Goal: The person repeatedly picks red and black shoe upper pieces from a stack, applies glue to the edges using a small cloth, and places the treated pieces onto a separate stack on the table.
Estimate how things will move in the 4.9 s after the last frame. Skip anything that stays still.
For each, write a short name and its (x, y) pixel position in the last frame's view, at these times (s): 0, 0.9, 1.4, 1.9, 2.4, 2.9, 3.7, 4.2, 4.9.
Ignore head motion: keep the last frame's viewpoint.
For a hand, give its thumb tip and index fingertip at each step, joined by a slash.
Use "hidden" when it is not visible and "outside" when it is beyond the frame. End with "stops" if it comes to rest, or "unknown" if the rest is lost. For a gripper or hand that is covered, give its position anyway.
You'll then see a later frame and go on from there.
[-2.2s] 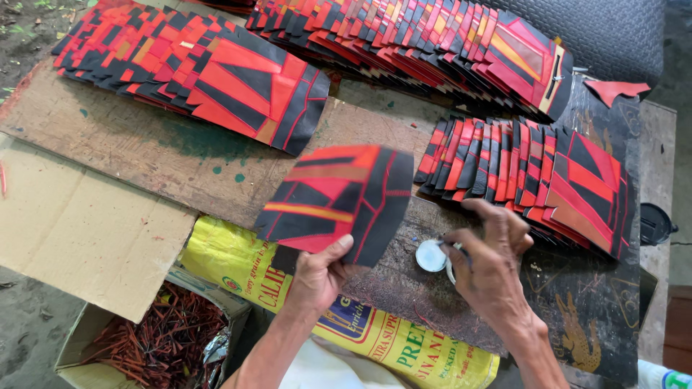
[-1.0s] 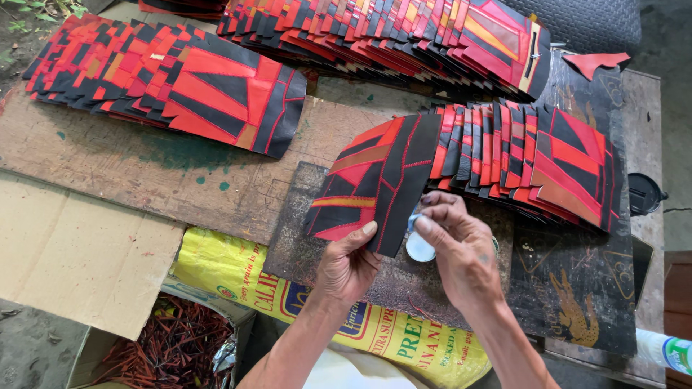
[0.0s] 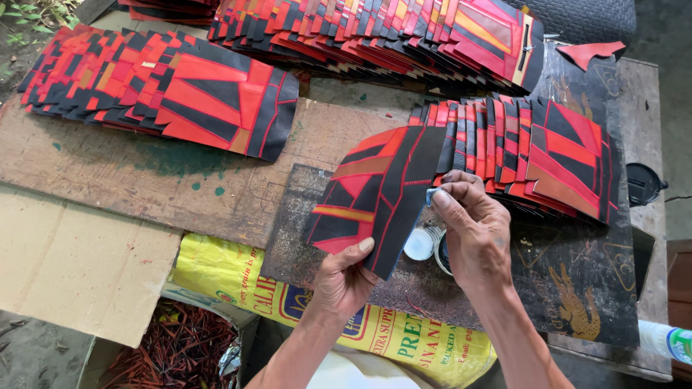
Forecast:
red and black leather piece with yellow and brown stripes: (376, 197) (377, 211) (370, 214) (373, 216) (374, 212) (277, 143) (236, 103) stops
small blue-stained cloth: (431, 197) (439, 191) (449, 182) (448, 180) (435, 198) (474, 225) (484, 233) (509, 235) (570, 176)
left hand: (364, 241)/(377, 225) (351, 260)/(364, 256) (340, 266)/(356, 256) (340, 267)/(356, 250) (343, 259)/(356, 248) (293, 191)/(286, 172) (254, 132)/(245, 129) (230, 155)/(219, 151) (400, 159)/(393, 165)
right hand: (436, 202)/(435, 196) (449, 196)/(446, 193) (461, 184)/(456, 174) (458, 183)/(454, 176) (442, 204)/(439, 198) (480, 230)/(482, 224) (493, 238)/(494, 230) (519, 244)/(520, 236) (585, 177)/(572, 176)

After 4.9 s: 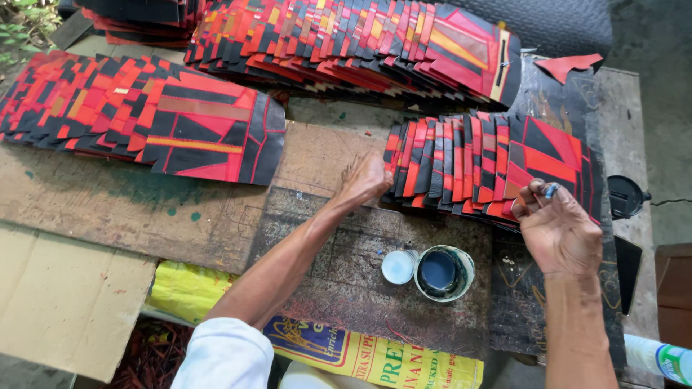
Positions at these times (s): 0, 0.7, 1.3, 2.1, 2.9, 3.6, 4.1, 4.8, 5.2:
red and black leather piece with wide red bands: (391, 157) (403, 111) (302, 159) (334, 150) (326, 152) (366, 194) (367, 188) (373, 212) (375, 225)
small blue-stained cloth: (550, 191) (568, 196) (537, 208) hidden hidden (402, 235) (387, 260) (412, 233) (426, 217)
left hand: (384, 174)/(377, 180) (383, 85)/(389, 81) (264, 172)/(259, 151) (329, 164)/(327, 161) (322, 188)/(324, 177) (344, 240)/(354, 216) (344, 233)/(346, 227) (345, 252)/(353, 237) (344, 262)/(354, 252)
right hand: (565, 192)/(552, 191) (585, 199)/(565, 195) (550, 211)/(538, 203) (419, 269)/(406, 265) (409, 265)/(412, 252) (412, 239)/(410, 235) (391, 267)/(392, 261) (415, 239)/(415, 236) (434, 221)/(433, 216)

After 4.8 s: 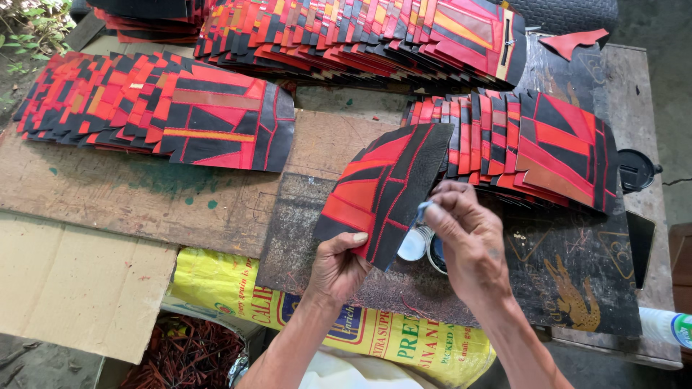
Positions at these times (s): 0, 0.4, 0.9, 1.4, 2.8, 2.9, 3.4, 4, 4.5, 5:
red and black leather piece with wide red bands: (384, 194) (387, 207) (378, 218) (377, 220) (376, 205) (338, 174) (233, 116) stops
small blue-stained cloth: (424, 210) (437, 193) (448, 180) (444, 188) (418, 232) (444, 213) (462, 225) (464, 231) (512, 191) (499, 209)
left hand: (357, 234)/(365, 219) (357, 245)/(366, 235) (350, 261)/(372, 236) (347, 263)/(370, 236) (345, 243)/(357, 222) (320, 217)/(324, 208) (245, 150)/(242, 146) (244, 156)/(233, 152) (342, 163)/(347, 158) (401, 121)/(394, 121)
right hand: (427, 216)/(427, 213) (445, 197)/(444, 193) (457, 183)/(456, 173) (459, 188)/(448, 175) (431, 226)/(430, 216) (449, 221)/(447, 216) (469, 230)/(468, 224) (470, 234)/(469, 226) (525, 190)/(518, 183) (507, 211)/(508, 203)

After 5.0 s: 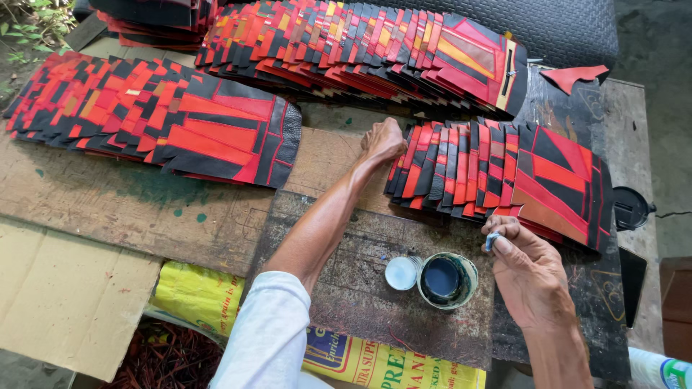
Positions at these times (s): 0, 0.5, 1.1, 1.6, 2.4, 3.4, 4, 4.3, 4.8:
red and black leather piece with tan stripe and black triangle: (398, 162) (435, 140) (299, 159) (283, 246) (303, 243) (358, 206) stops
small blue-stained cloth: (492, 241) (494, 242) (439, 258) hidden hidden (403, 244) (388, 264) (386, 264) (394, 258)
left hand: (400, 140)/(393, 139) (438, 108)/(437, 103) (226, 111)/(230, 97) (164, 233)/(223, 230) (300, 269)/(298, 256) (335, 245)/(344, 241) (340, 242)/(348, 239) stops
right hand: (500, 244)/(501, 236) (503, 247)/(504, 238) (443, 265)/(446, 253) (424, 279)/(413, 273) (412, 273)/(410, 259) (411, 248)/(410, 242) (395, 268)/(393, 261) (390, 271)/(391, 266) (399, 264)/(399, 263)

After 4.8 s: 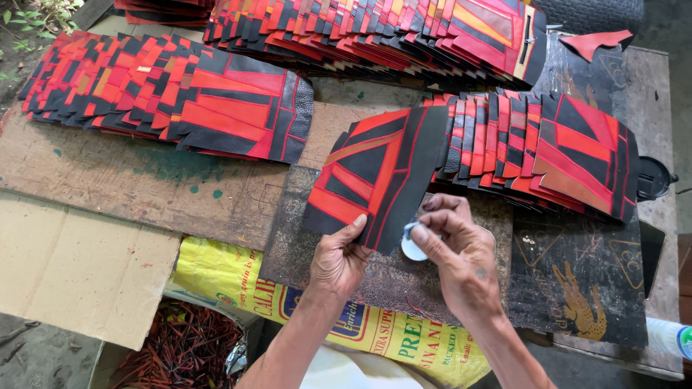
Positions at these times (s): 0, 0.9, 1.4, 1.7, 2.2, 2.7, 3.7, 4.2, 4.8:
red and black leather piece with tan stripe and black triangle: (374, 176) (384, 201) (384, 216) (382, 216) (382, 215) (387, 215) (271, 122) (251, 103) (254, 104)
small blue-stained cloth: (411, 229) (435, 206) (463, 185) (454, 193) (443, 200) (475, 181) (479, 223) (471, 227) (485, 227)
left hand: (355, 217)/(361, 214) (351, 237)/(360, 225) (346, 251)/(354, 225) (347, 250)/(355, 227) (346, 250)/(353, 226) (350, 250)/(357, 223) (277, 168)/(261, 149) (263, 135)/(246, 118) (229, 149)/(203, 137)
right hand: (416, 235)/(416, 234) (440, 212)/(439, 211) (472, 187)/(461, 178) (465, 194)/(449, 181) (452, 203)/(440, 191) (487, 185)/(477, 176) (485, 228)/(485, 221) (478, 232)/(478, 226) (493, 231)/(493, 223)

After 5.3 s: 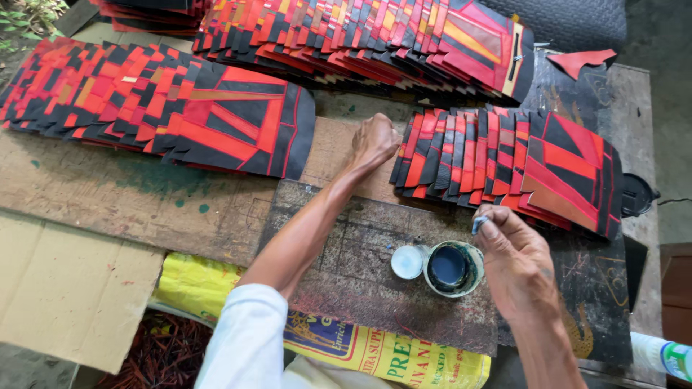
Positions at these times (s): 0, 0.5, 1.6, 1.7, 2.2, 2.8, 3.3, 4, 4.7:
red and black leather piece with orange stripe: hidden (401, 153) (304, 141) (276, 198) (286, 222) (299, 218) (294, 211) (347, 197) (362, 186)
small blue-stained cloth: (479, 224) (478, 238) (444, 246) (426, 251) hidden hidden (422, 243) (440, 218) (435, 214)
left hand: (389, 132)/(389, 140) (404, 130)/(401, 130) (228, 100)/(228, 89) (229, 151)/(233, 142) (205, 239)/(229, 213) (270, 246)/(266, 225) (294, 251)/(286, 234) (323, 239)/(333, 234) (337, 237)/(346, 230)
right hand: (487, 228)/(486, 219) (487, 241)/(482, 232) (448, 250)/(451, 239) (433, 257)/(432, 249) (429, 265)/(418, 260) (423, 265)/(415, 257) (421, 253)/(423, 238) (447, 222)/(444, 212) (445, 216)/(440, 203)

